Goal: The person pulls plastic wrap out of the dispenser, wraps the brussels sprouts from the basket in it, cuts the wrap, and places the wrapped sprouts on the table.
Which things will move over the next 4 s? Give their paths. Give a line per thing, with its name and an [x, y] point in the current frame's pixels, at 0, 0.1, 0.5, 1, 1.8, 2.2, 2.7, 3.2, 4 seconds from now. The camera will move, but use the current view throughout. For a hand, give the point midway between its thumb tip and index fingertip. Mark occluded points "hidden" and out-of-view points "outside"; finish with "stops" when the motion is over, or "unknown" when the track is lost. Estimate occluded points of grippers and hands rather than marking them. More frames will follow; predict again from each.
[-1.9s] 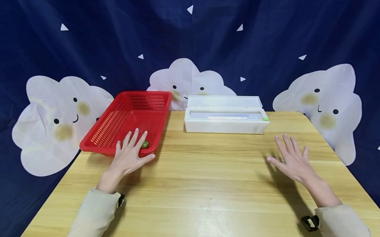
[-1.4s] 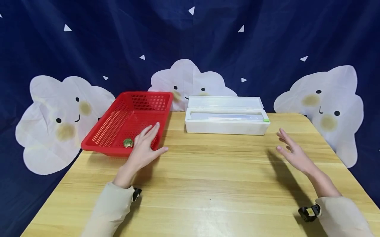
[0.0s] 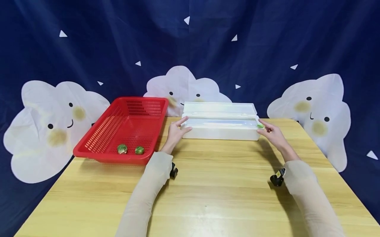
left hand: [188, 122] [188, 121] [190, 120] [191, 119] [192, 119] [192, 116] [193, 115] [191, 118] [190, 116]
right hand: [258, 124] [258, 124] [254, 123] [251, 123] [251, 122] [252, 117] stops

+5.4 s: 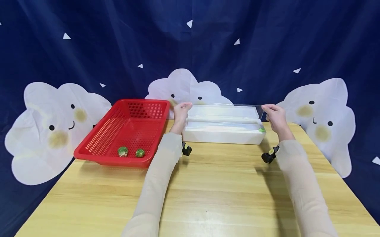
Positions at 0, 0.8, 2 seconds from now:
clear plastic wrap: [226, 115] [228, 106] [232, 93]
left hand: [191, 103] [191, 90] [192, 65]
right hand: [262, 106] [270, 94] [284, 68]

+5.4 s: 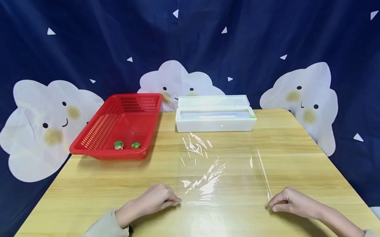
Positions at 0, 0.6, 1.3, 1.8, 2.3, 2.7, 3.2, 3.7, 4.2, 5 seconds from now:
left hand: [178, 206] [176, 213] [177, 213] [176, 210] [170, 213] [167, 194] [174, 182] [179, 192] [170, 188] [117, 135]
right hand: [270, 211] [280, 220] [287, 205] [262, 189] stops

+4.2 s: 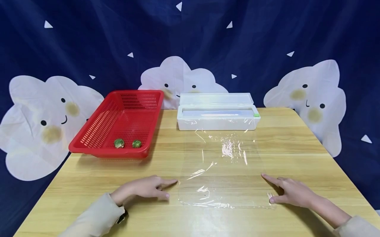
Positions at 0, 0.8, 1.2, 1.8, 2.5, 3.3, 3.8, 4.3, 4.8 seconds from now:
brussels sprout: [119, 143] [119, 143] [119, 143] [119, 143] [118, 143] [119, 144] [122, 131] [135, 123] [164, 132]
left hand: [172, 189] [117, 135] [118, 138] [120, 143] [117, 144] [118, 145] [118, 132] [131, 125] [162, 133]

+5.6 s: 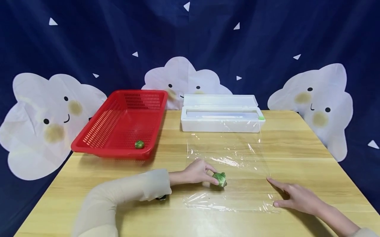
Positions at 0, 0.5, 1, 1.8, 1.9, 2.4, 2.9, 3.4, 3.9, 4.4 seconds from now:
clear plastic wrap: [226, 165] [226, 165] [226, 165] [228, 164] [228, 164] [227, 160] [227, 156] stops
left hand: [218, 180] [225, 184] [209, 188] [188, 206] [187, 208] [188, 200] [186, 184] [186, 179] [185, 176] [194, 175]
right hand: [270, 192] [270, 192] [270, 192] [277, 191] [276, 197] [273, 200] [270, 188] [271, 189] [276, 190] [262, 180]

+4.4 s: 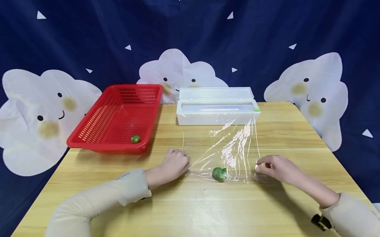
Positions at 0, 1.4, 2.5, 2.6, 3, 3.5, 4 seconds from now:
clear plastic wrap: [221, 149] [220, 143] [220, 136] [220, 136] [219, 133] stops
brussels sprout: [220, 174] [220, 161] [219, 154] [219, 153] [217, 150] [217, 144] [216, 140]
left hand: [190, 168] [217, 166] [217, 154] [217, 152] [216, 149] [214, 146] [214, 139]
right hand: [256, 172] [223, 165] [220, 156] [219, 155] [218, 148] [218, 145] [217, 142]

